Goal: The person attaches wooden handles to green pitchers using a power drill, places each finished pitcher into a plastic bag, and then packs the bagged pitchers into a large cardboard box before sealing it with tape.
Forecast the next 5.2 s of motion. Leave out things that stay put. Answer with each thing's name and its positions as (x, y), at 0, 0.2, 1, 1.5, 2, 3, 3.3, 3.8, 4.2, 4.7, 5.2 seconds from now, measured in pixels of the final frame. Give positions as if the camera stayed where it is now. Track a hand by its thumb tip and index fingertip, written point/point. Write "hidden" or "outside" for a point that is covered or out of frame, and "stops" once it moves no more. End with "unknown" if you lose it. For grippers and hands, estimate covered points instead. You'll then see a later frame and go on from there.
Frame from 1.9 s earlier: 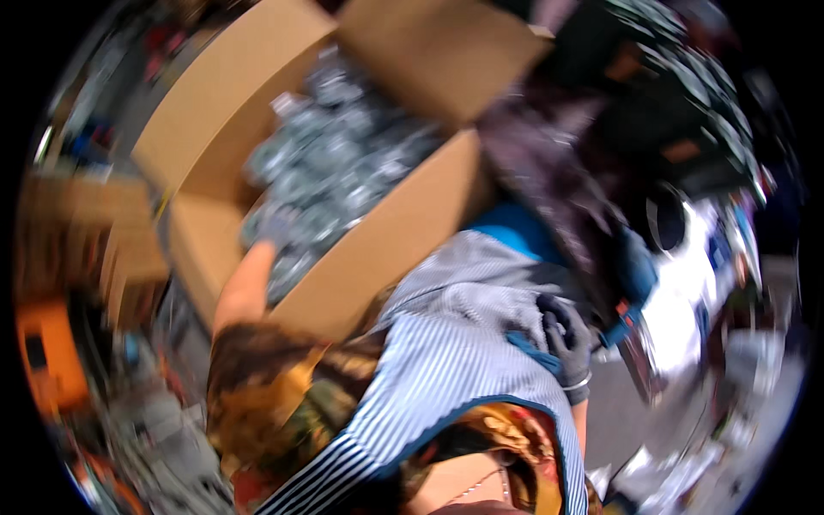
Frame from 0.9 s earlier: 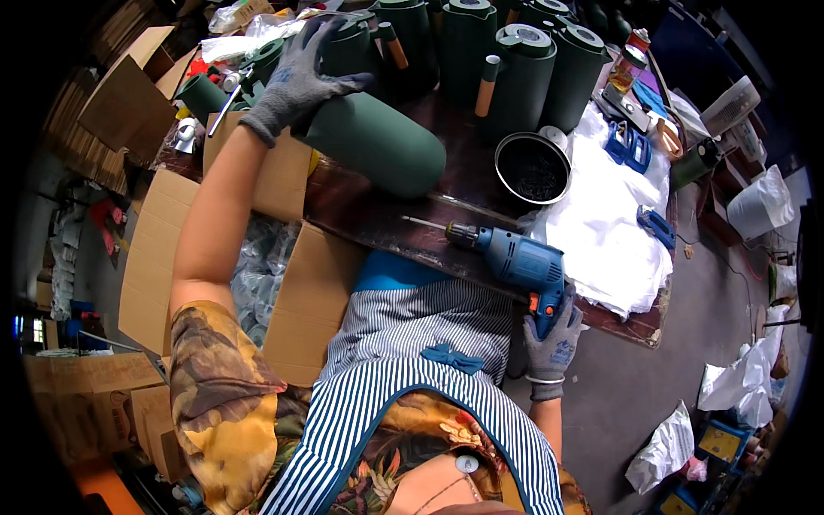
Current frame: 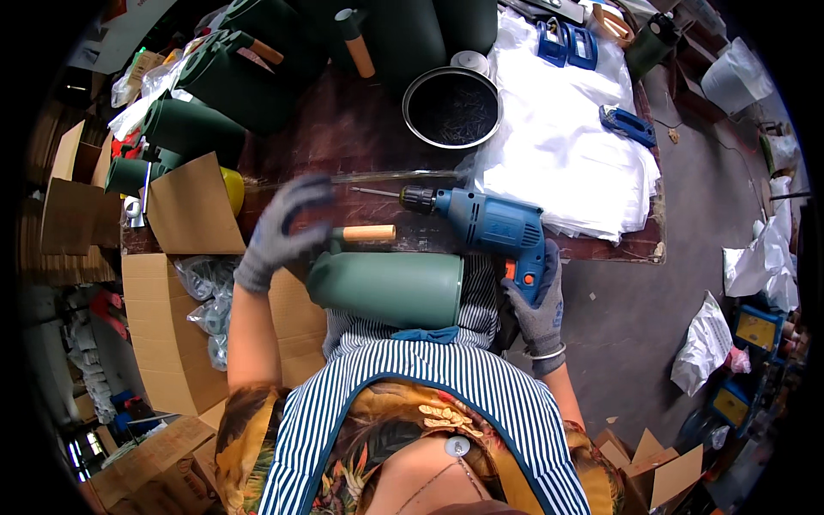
green pitcher with wooden handle: (386, 286) (386, 286) (386, 286) (386, 286) (386, 286) (382, 291) (384, 295) (384, 296) (356, 303) (383, 279) (379, 275)
blue power drill: (496, 225) (497, 226) (501, 238) (501, 235) (504, 232) (509, 234) (512, 234) (505, 230) (511, 239) (472, 200) (472, 200)
clear plastic bag: hidden hidden hidden hidden hidden hidden hidden hidden hidden (567, 161) (572, 114)
left hand: (325, 231)/(328, 192) (445, 129)/(438, 108) (349, 185)/(357, 181) (358, 174)/(364, 171) (357, 197)/(341, 173) (352, 247)/(362, 218) (352, 249)/(362, 223) (351, 246)/(360, 220) (318, 273)/(325, 243) (441, 281)/(453, 266) (540, 80)/(522, 74)
right hand: (507, 283)/(552, 244) (504, 286)/(552, 246) (507, 302)/(548, 263) (508, 301)/(549, 263) (551, 269)/(525, 267) (570, 247)/(543, 268) (577, 238)/(540, 263) (563, 243)/(534, 264) (546, 271)/(529, 272) (537, 179)/(556, 166) (622, 116)/(608, 106)

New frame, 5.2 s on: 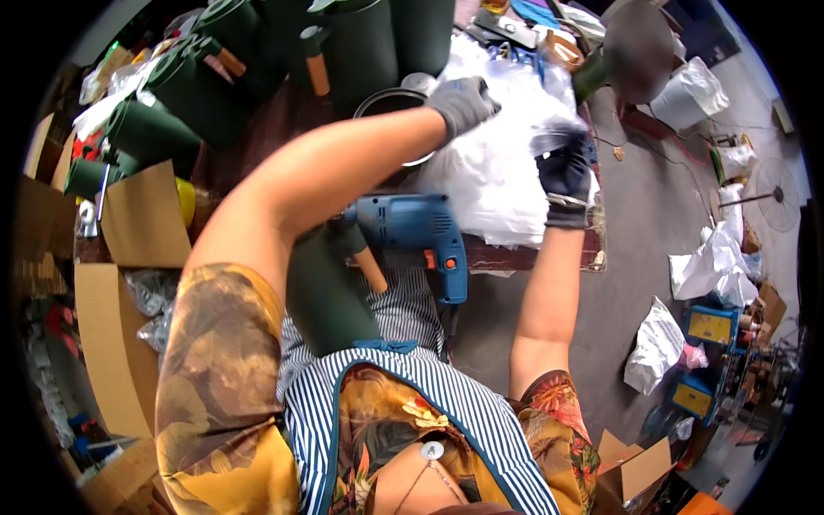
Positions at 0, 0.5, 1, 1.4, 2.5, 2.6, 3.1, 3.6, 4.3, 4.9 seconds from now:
green pitcher with wooden handle: (328, 294) (328, 294) (330, 276) (265, 345) (160, 408) (160, 408) hidden hidden hidden hidden
clear plastic bag: (515, 135) (285, 185) (325, 261) (259, 351) (157, 406) (157, 406) hidden hidden hidden hidden
large cardboard box with red print: (135, 303) (135, 303) (135, 303) (135, 303) (163, 361) (159, 367) (186, 392) (214, 411) (164, 393) (224, 345)
left hand: (487, 104)/(470, 97) (243, 234)/(245, 226) (232, 269)/(228, 246) (246, 336)/(252, 302) (173, 426)/(158, 416) (194, 483)/(186, 490) (232, 458)/(218, 449) (269, 473)/(246, 460) (140, 459)/(141, 453) (204, 457)/(204, 469)
right hand: (564, 137)/(551, 128) (368, 251)/(361, 235) (395, 367)/(387, 344) (383, 371)/(363, 354) (191, 197)/(193, 186) (178, 221)/(177, 202) (205, 306)/(197, 296) (256, 291)/(252, 295) (233, 398)/(207, 398) (188, 231)/(185, 194)

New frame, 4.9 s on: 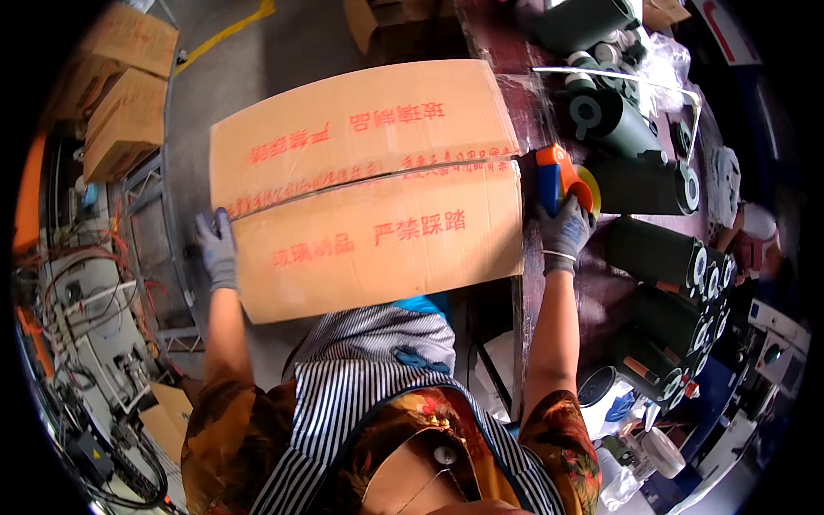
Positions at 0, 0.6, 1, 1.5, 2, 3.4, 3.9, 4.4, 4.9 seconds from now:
large cardboard box with red print: (373, 187) (377, 177) (361, 168) (352, 179) (336, 181) (297, 174) stops
blue and orange tape dispenser: (564, 183) (513, 230) (632, 52) (469, 193) (384, 188) (377, 193) (399, 186) (427, 187) (415, 191)
left hand: (227, 210)/(204, 207) (236, 184)/(224, 183) (217, 153)/(209, 149) (188, 150)/(193, 144) (240, 143)/(218, 135) (268, 152)/(282, 151) (315, 192)/(292, 142) (323, 185)/(311, 144) (326, 190)/(310, 159)
right hand: (537, 204)/(573, 198) (474, 250)/(509, 253) (571, 84)/(613, 75) (481, 217)/(480, 174) (359, 216)/(367, 178) (356, 210)/(359, 181) (367, 208)/(364, 184) (399, 217)/(383, 193) (388, 220)/(375, 195)

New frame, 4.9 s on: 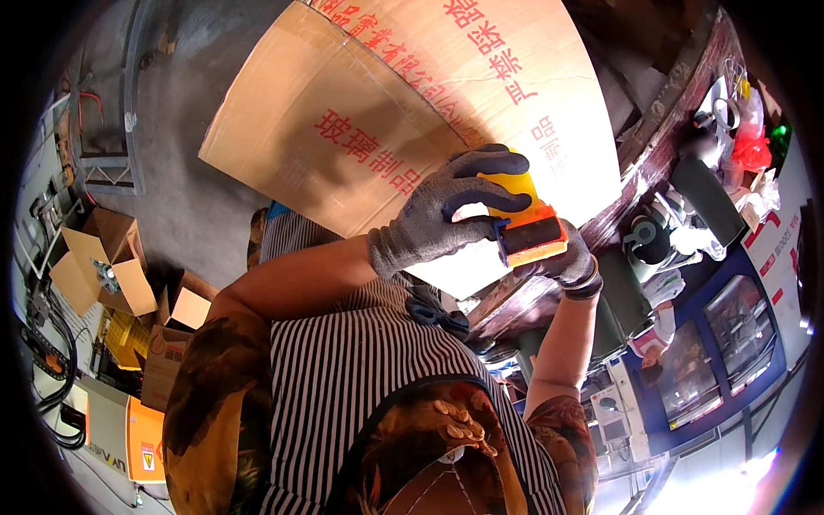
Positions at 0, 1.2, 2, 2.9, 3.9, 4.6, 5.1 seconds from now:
large cardboard box with red print: (431, 116) (431, 116) (431, 116) (418, 103) (430, 93) (470, 134) (493, 136)
blue and orange tape dispenser: (525, 224) (497, 195) (477, 180) (456, 137) (518, 156) (530, 290) (505, 238)
left hand: (499, 233)/(518, 203) (473, 161)/(493, 125) (425, 99)/(426, 87) (293, 12)/(296, 11) outside (596, 171)/(605, 146) (594, 173)/(622, 162)
right hand: (517, 281)/(509, 228) (498, 258)/(498, 202) (480, 240)/(506, 181) (464, 166)/(482, 149) (526, 193)/(532, 171) (524, 306)/(537, 288) (492, 244)/(501, 246)

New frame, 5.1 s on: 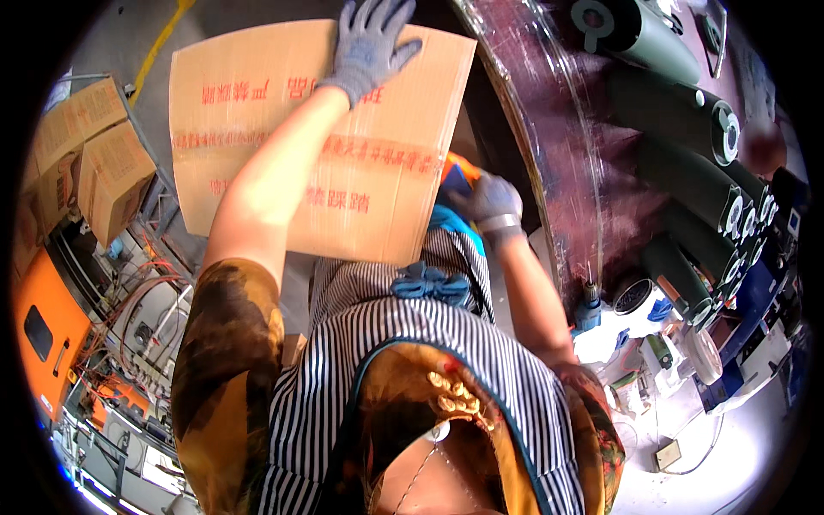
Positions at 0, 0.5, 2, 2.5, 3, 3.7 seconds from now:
large cardboard box with red print: (322, 144) (300, 144) (69, 228) (73, 215) (74, 225) hidden
blue and orange tape dispenser: (460, 178) (599, 147) stops
left hand: (426, 52)/(423, 14) (443, 191)/(453, 166) (52, 294)/(52, 302) (92, 225)/(87, 224) (116, 223)/(119, 223) unknown
right hand: (451, 194)/(482, 184) (548, 168)/(595, 162) (59, 204)/(64, 193) (60, 203)/(71, 191) (137, 111)/(151, 105) unknown

